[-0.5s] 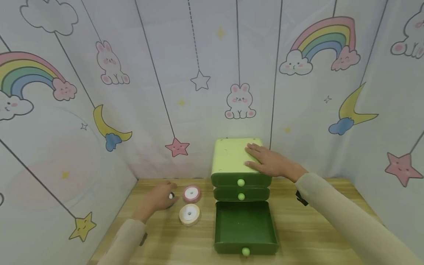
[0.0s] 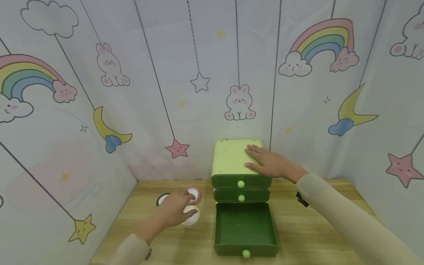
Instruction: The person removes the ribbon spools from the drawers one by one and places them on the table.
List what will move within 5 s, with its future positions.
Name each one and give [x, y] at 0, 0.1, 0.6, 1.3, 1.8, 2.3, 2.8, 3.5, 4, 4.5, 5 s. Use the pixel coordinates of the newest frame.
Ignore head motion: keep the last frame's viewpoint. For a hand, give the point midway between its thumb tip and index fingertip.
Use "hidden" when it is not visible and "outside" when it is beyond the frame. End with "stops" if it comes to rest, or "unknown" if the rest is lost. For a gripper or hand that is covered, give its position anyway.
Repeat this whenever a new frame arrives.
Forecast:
green plastic drawer with round knob: [246, 231] [246, 231] [246, 231] [246, 231] [246, 231] [246, 231] [245, 229] [244, 215] [246, 209] stops
left hand: [192, 204] [196, 206] [215, 221] [236, 245] [243, 259] [244, 264] [245, 259] [237, 224] [235, 212] stops

